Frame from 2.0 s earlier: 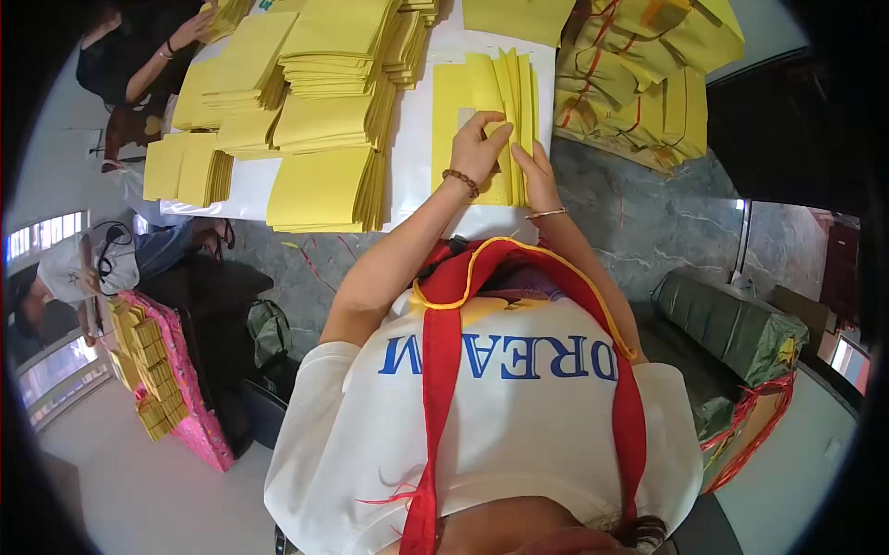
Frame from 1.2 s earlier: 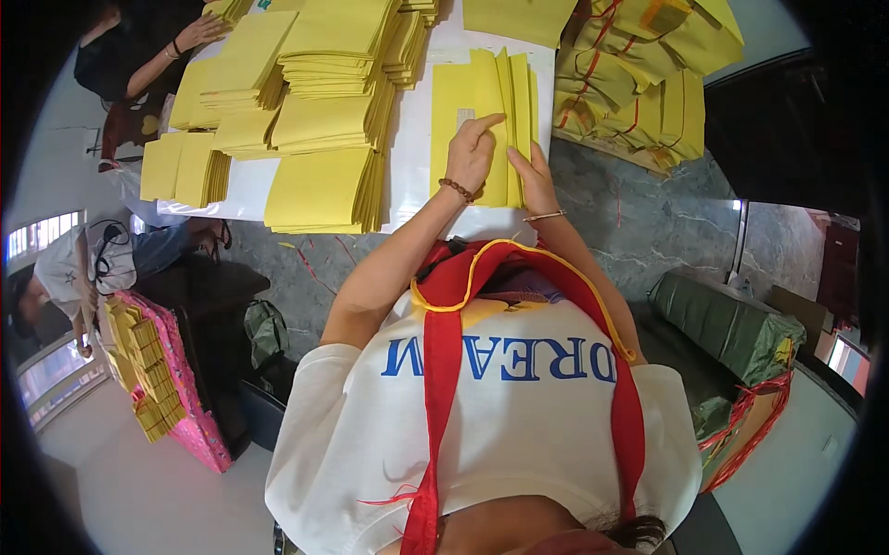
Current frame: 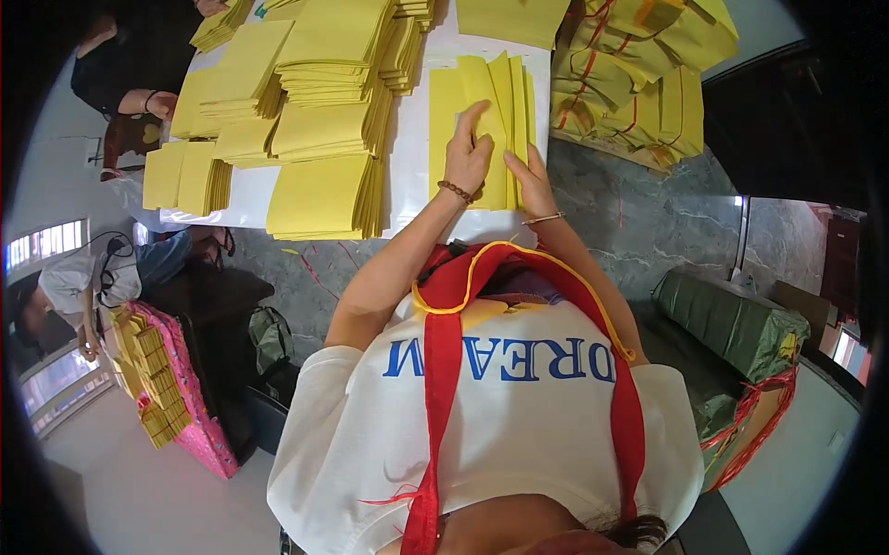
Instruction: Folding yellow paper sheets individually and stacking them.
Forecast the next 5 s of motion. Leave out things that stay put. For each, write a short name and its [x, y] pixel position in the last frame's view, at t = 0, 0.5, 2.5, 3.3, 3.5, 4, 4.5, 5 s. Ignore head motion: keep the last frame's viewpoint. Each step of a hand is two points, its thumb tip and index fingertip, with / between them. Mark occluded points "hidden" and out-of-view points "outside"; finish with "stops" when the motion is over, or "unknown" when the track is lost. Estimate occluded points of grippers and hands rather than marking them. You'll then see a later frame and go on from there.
left hand: [483, 137]/[486, 119] [507, 133]/[500, 122] [504, 130]/[502, 126] [490, 129]/[487, 129] [488, 130]/[486, 128] [491, 133]/[497, 125] [489, 129]/[484, 126] [465, 139]/[471, 124]

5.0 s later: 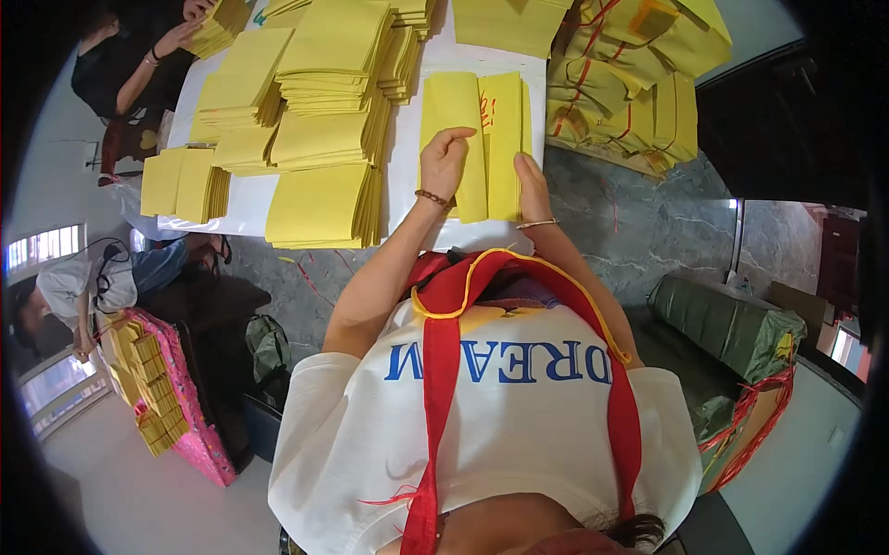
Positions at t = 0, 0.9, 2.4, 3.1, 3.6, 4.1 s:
stack of flat yellow sheets with silver foil: [475, 142] [483, 127] [473, 135] [469, 137] [473, 129] [453, 132]
left hand: [464, 148]/[469, 133] [475, 143]/[469, 138] [501, 141]/[491, 135] [483, 141]/[480, 138] [484, 140]/[478, 129] outside
right hand: [519, 155]/[502, 155] [516, 157]/[505, 154] [500, 162]/[498, 153] [516, 158]/[516, 141] [508, 145]/[494, 138] [491, 162]/[493, 144]

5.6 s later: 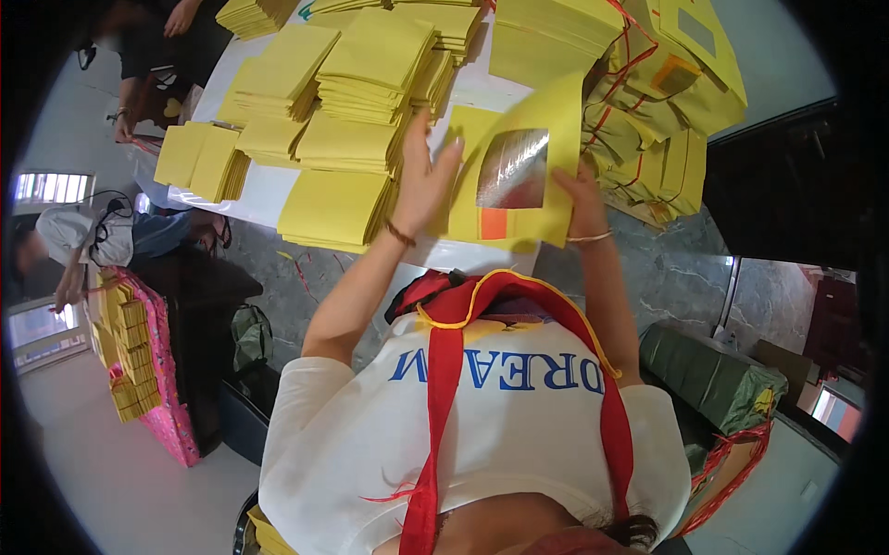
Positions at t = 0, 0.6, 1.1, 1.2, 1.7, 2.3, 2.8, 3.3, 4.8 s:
yellow sheet with foil and orange patch: [517, 166] [516, 159] [516, 159] [514, 153] [526, 174] [539, 143] [517, 180] [491, 203] [493, 206]
left hand: [470, 155]/[432, 112] [468, 158]/[464, 148] [468, 160]/[467, 144] [471, 157]/[470, 141] [462, 173]/[467, 153] [459, 165]/[454, 129] [479, 215]/[498, 190] [454, 239]/[456, 230] [504, 218]/[508, 187]
right hand: [552, 170]/[548, 149] [594, 181]/[590, 145] [615, 168]/[591, 137] [643, 165]/[598, 133] [592, 181]/[588, 165] [584, 180]/[572, 167] [534, 231]/[529, 203] [524, 243]/[524, 232] [525, 211]/[535, 201]

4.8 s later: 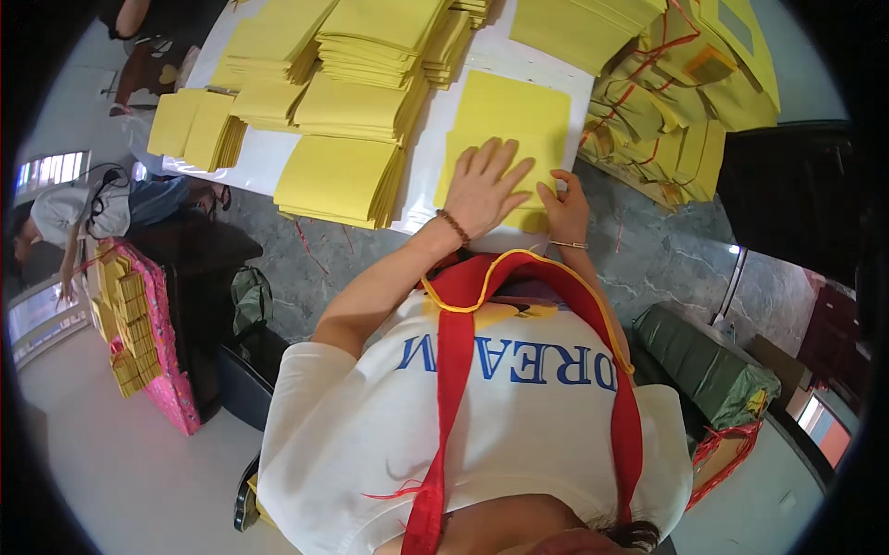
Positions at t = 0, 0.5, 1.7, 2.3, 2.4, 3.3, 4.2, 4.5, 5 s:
yellow sheet with foil and orange patch: [506, 178] [503, 167] [341, 174] hidden hidden hidden hidden hidden hidden
stack of folded yellow papers: [338, 180] [338, 180] [338, 180] [346, 181] [346, 178] [343, 206] [382, 184] [384, 158] [442, 150]
left hand: [518, 193]/[523, 161] [521, 208]/[523, 165] [327, 200]/[339, 173] [321, 180]/[300, 161] [324, 182]/[315, 173] [333, 221]/[327, 186] [355, 214]/[348, 154] [316, 188]/[330, 132] [399, 142]/[397, 92]
right hand: [539, 186]/[551, 175] [529, 203]/[539, 175] [462, 195]/[456, 185] [379, 192]/[406, 154] [378, 190]/[404, 152] [389, 216]/[412, 155] [421, 206]/[438, 158] [463, 167]/[431, 154] [500, 168]/[461, 145]

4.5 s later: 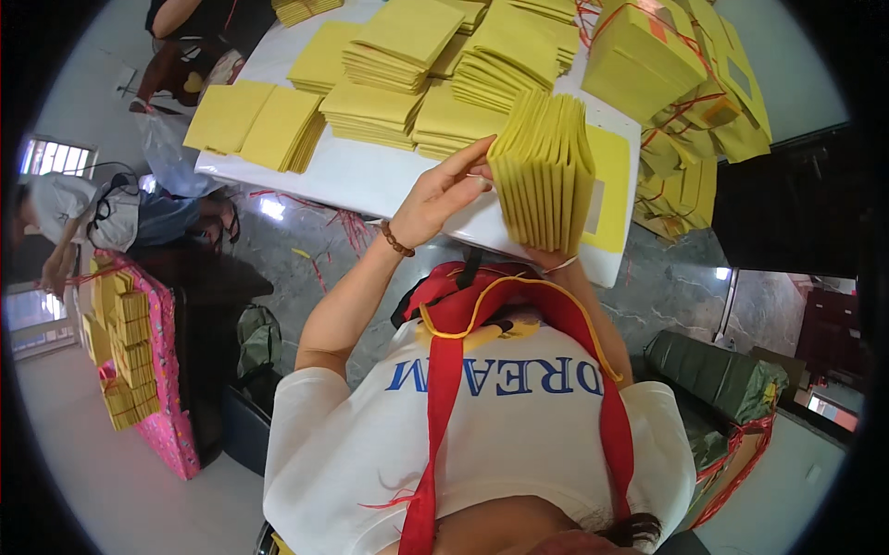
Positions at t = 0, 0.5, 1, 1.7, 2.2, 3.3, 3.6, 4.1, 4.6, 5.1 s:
stack of folded yellow papers: [543, 172] [596, 172] [631, 169] [625, 146] [624, 145] [614, 145] [611, 145] [618, 130] [609, 69] outside
left hand: [483, 188]/[489, 140] [565, 159]/[560, 118] [614, 138]/[612, 110] [604, 110]/[600, 88] [620, 118]/[608, 88] [631, 121]/[591, 78] [636, 122]/[593, 76] [642, 144]/[569, 90] [616, 66]/[566, 33] outside
right hand: [562, 195]/[535, 181] [602, 195]/[575, 174] [631, 193]/[609, 174] [632, 167]/[610, 144] [634, 165]/[608, 145] [624, 166]/[598, 147] [622, 166]/[598, 147] [638, 168]/[619, 147] [627, 131]/[621, 111] [608, 207]/[612, 196]

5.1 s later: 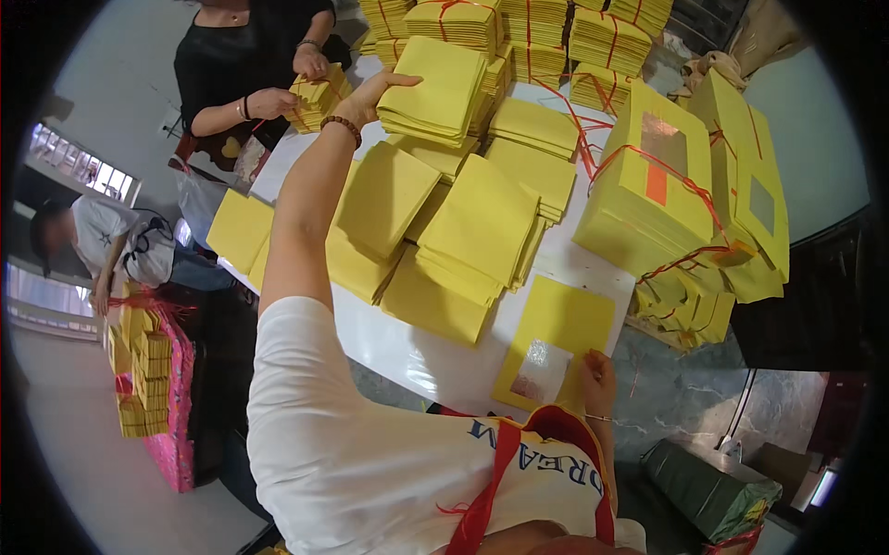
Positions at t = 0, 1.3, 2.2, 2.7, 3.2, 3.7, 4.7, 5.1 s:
stack of flat yellow sheets with silver foil: [556, 347] [556, 347] [553, 338] [573, 333] [573, 341] [555, 388] stops
stack of folded yellow papers: [433, 89] [449, 109] hidden hidden hidden hidden hidden hidden
yellow sheet with silver foil square: hidden hidden [555, 343] [573, 334] stops
left hand: [417, 78]/[418, 70] [438, 73]/[433, 49] [517, 330]/[503, 306] [549, 326]/[550, 301] [541, 351]/[548, 327] [525, 383]/[539, 369] [533, 357]/[532, 354] [531, 359]/[531, 356]
right hand: [582, 366]/[590, 353] [593, 354]/[596, 343] [596, 358]/[594, 343] [610, 356]/[615, 338] [592, 365]/[607, 342] [596, 369]/[607, 348] [587, 381]/[604, 359] [588, 383]/[601, 363]

